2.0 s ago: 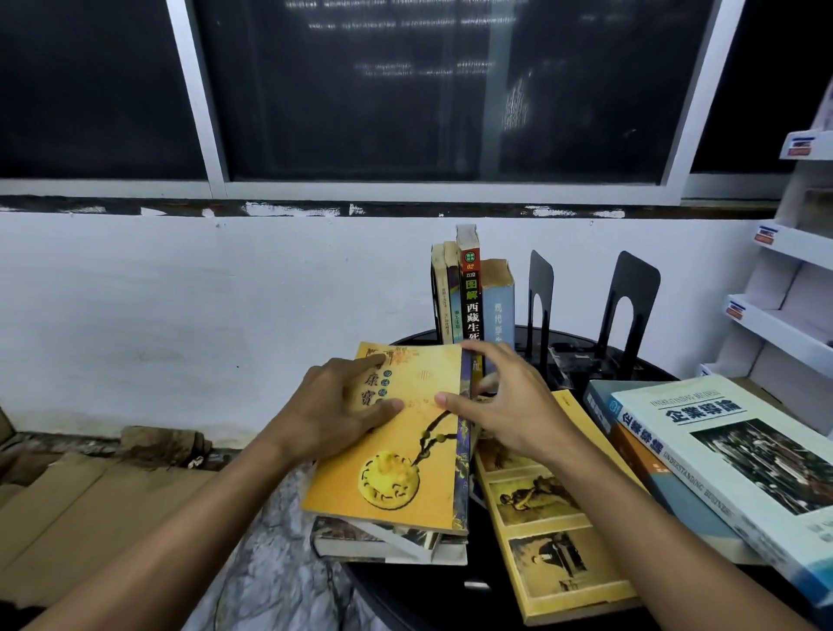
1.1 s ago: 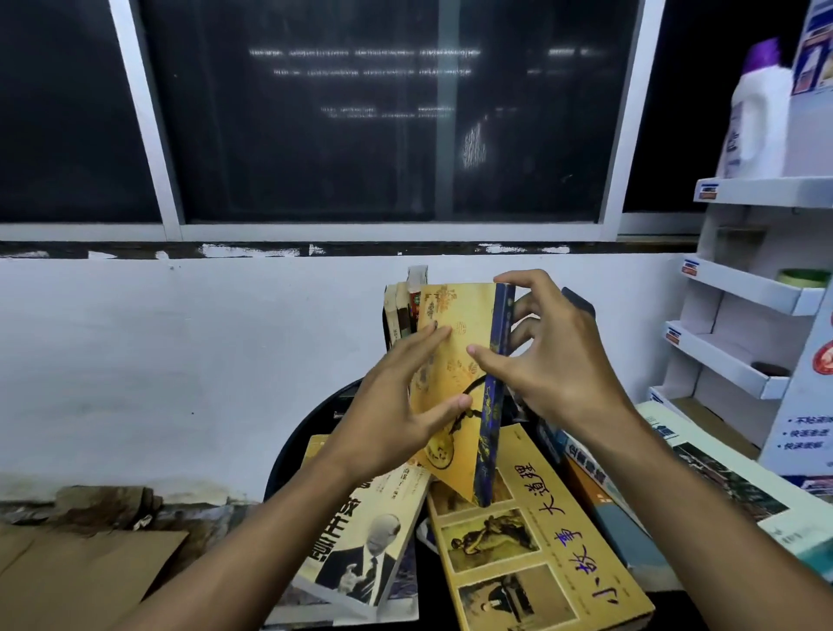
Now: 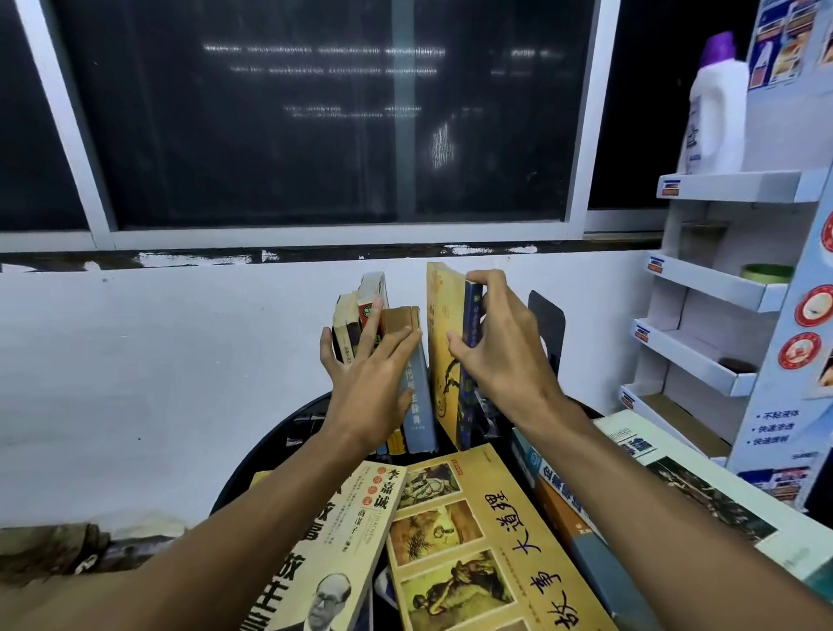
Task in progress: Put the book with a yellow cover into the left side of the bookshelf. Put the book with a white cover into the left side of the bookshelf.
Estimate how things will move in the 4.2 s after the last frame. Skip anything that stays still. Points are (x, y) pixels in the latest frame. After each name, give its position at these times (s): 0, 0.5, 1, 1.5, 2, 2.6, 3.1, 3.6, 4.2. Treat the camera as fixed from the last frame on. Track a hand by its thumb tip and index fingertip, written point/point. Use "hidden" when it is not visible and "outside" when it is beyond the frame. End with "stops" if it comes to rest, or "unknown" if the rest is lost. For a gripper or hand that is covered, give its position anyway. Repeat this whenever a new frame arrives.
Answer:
yellow book with dark blue spine: (453, 356) (432, 345) (439, 357) (430, 370) (429, 371) (412, 384) stops
cream-white book with a man in a suit on the cover: (336, 546) (336, 546) (336, 546) (336, 546) (336, 546) (336, 546) (336, 546) (295, 567) (293, 549)
left hand: (407, 387)/(414, 323) (407, 391)/(411, 325) (403, 394)/(408, 327) (405, 392)/(410, 325) (404, 393)/(409, 326) (417, 397)/(413, 333) (342, 500)/(336, 435) (309, 514)/(307, 468) (286, 517)/(283, 460)
right hand: (447, 332)/(468, 280) (433, 347)/(450, 302) (437, 362)/(455, 316) (438, 374)/(428, 314) (436, 372)/(426, 315) (429, 392)/(440, 326) (369, 516)/(396, 445) (325, 544)/(380, 463) (334, 544)/(363, 451)

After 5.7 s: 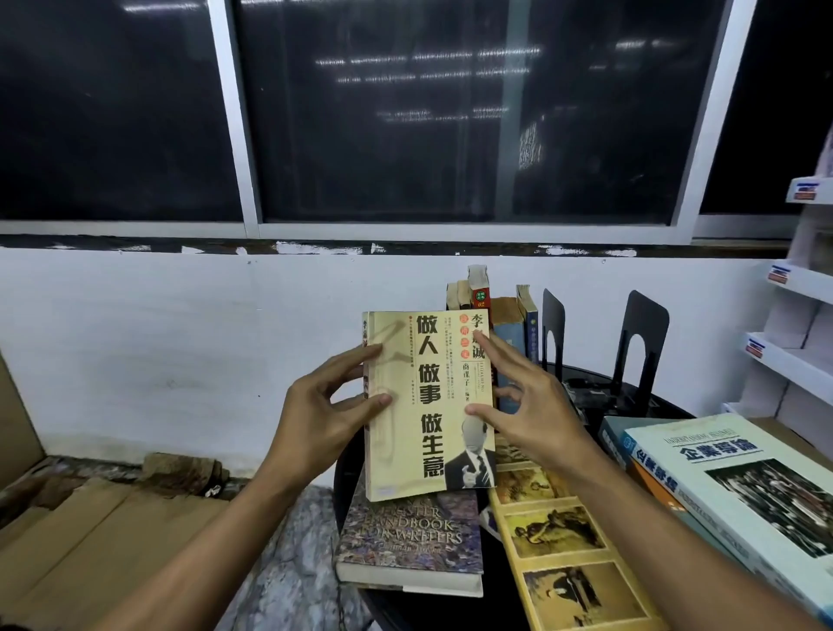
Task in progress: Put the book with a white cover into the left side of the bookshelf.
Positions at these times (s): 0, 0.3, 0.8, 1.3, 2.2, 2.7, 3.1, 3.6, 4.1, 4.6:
cream-white book with a man in a suit on the cover: (429, 403) (434, 406) (439, 429) (499, 434) (590, 389) (591, 349) (576, 339) (554, 332) (548, 353) (549, 354)
left hand: (387, 400)/(379, 352) (402, 416)/(370, 341) (413, 435)/(429, 361) (509, 476)/(497, 379) (543, 365)/(538, 305) (533, 340)/(540, 286) (527, 351)/(531, 297) (525, 359)/(528, 296) stops
right hand: (471, 415)/(477, 331) (463, 417)/(470, 331) (430, 423)/(454, 314) (507, 397)/(516, 321) (599, 330)/(605, 276) (592, 300)/(597, 256) (583, 302)/(591, 257) (557, 310)/(566, 274) (547, 332)/(550, 297) (550, 353)/(543, 300)

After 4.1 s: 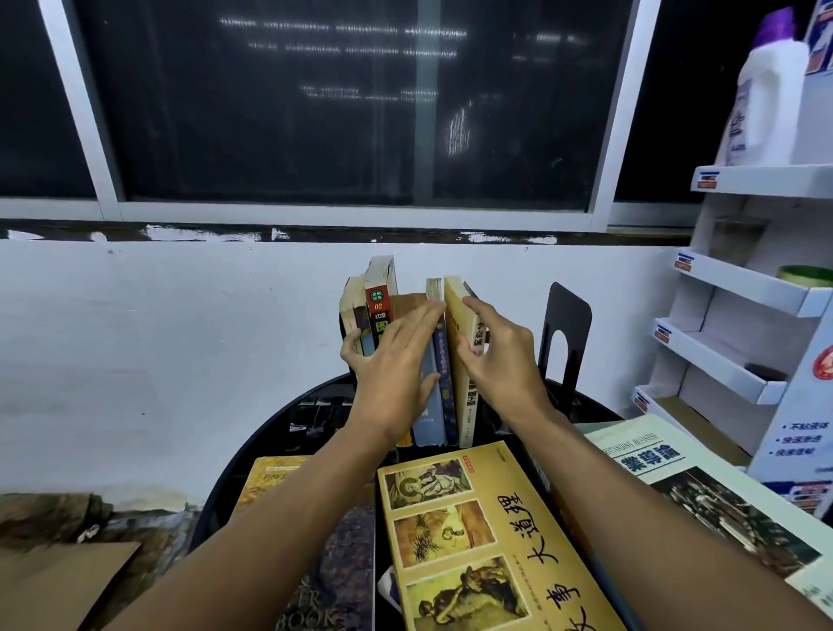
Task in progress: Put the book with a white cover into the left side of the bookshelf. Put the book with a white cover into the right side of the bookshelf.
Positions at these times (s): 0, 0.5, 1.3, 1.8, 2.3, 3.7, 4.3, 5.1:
cream-white book with a man in a suit on the cover: (463, 362) (465, 363) (463, 365) (464, 367) (485, 363) stops
white book with teal trim and a city photo: (709, 514) (709, 514) (709, 514) (709, 514) (709, 514) (716, 547) (719, 532) (733, 451)
left hand: (434, 374)/(434, 298) (434, 370)/(435, 296) (442, 369)/(438, 295) (442, 370)/(439, 295) (457, 368)/(450, 303) (647, 500)/(593, 440) (661, 502)/(595, 428) (619, 415)/(595, 323)
right hand: (461, 338)/(464, 296) (466, 363)/(455, 299) (463, 358)/(450, 297) (460, 360)/(453, 299) (471, 393)/(479, 325) (737, 528)/(714, 480) (728, 484)/(711, 429) (777, 405)/(780, 348)

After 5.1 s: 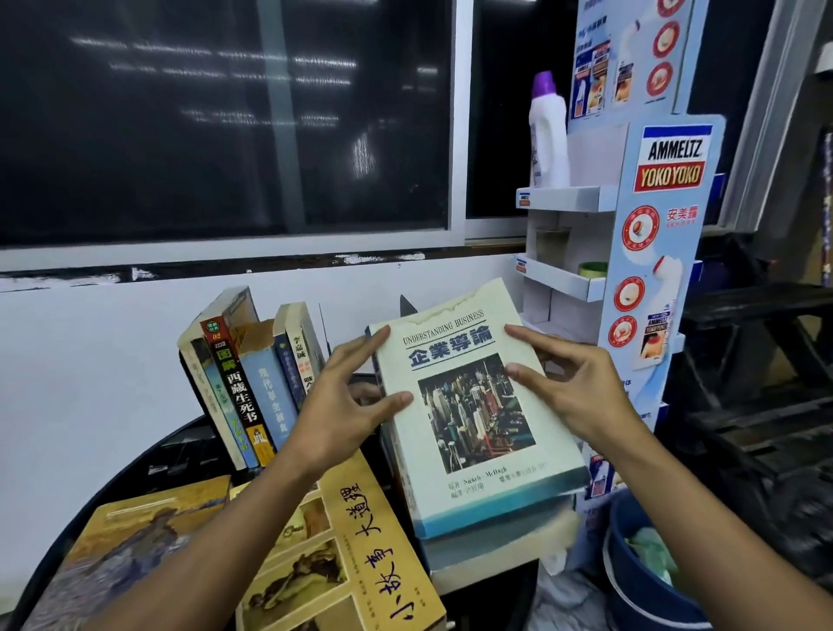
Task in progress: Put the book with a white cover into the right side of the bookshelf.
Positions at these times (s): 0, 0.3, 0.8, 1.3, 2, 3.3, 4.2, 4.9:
white book with teal trim and a city photo: (471, 410) (447, 393) (447, 401) (469, 411) (471, 403) (319, 341) (308, 349) (301, 348)
left hand: (409, 399)/(390, 327) (399, 391)/(387, 318) (409, 435)/(394, 355) (474, 460)/(460, 373) (479, 442)/(449, 355) (324, 362)/(325, 309) stops
right hand: (511, 371)/(510, 329) (488, 368)/(487, 325) (468, 379)/(479, 318) (466, 346)/(487, 297) (471, 328)/(487, 282) (347, 318)/(357, 283) (326, 334)/(333, 297) (330, 361)/(323, 302)

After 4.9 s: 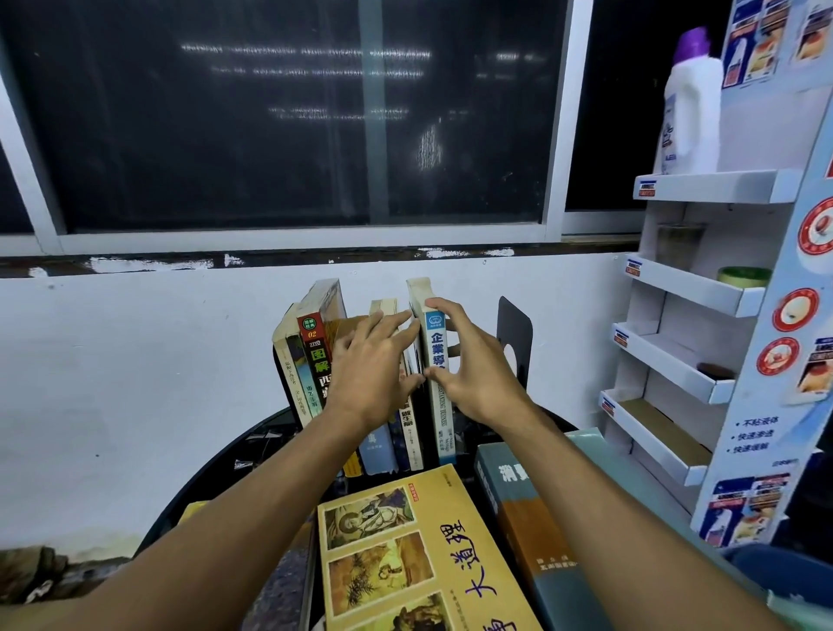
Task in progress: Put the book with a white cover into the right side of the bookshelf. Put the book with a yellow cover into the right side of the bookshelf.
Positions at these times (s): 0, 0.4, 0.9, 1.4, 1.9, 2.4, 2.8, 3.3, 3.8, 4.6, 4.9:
white book with teal trim and a city photo: (437, 371) (442, 377) (437, 381) (421, 431) stops
yellow book with four pictures on the cover: (416, 579) (416, 579) (416, 579) (416, 579) (416, 579) (441, 601) (438, 594) (419, 524) (401, 464) (439, 512) (467, 503)
left hand: (427, 370)/(419, 311) (430, 380)/(417, 311) (434, 378)/(417, 316) (408, 396)/(404, 333) (363, 565)/(350, 485) (378, 609)/(360, 520) (382, 617)/(358, 521) (334, 552)/(321, 446) (325, 503)/(316, 417) (408, 589)/(404, 448) (504, 619)/(458, 439)
right hand: (430, 371)/(427, 304) (431, 370)/(430, 305) (430, 371)/(427, 304) (433, 402)/(451, 332) (449, 542)/(455, 471) (453, 599)/(460, 499) (457, 603)/(461, 504) (471, 525)/(458, 447) (459, 463)/(451, 391) (394, 531)/(431, 362) (478, 486)/(493, 373)

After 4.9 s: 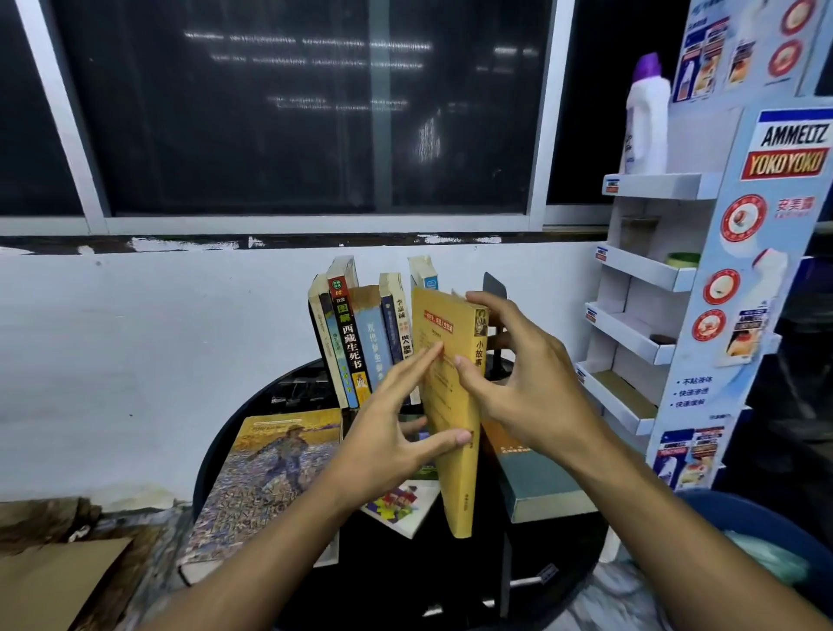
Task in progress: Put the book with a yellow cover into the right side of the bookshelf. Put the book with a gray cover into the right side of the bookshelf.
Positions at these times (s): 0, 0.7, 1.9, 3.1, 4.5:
yellow book with four pictures on the cover: (452, 401) (475, 378) (457, 303) (451, 322) (448, 306)
left hand: (469, 435)/(445, 339) (488, 403)/(465, 328) (445, 306)/(440, 261) (443, 311)/(439, 263) (491, 362)/(480, 335)
right hand: (455, 358)/(466, 294) (479, 321)/(494, 268) (453, 277)/(466, 238) (452, 300)/(448, 258) (505, 359)/(507, 332)

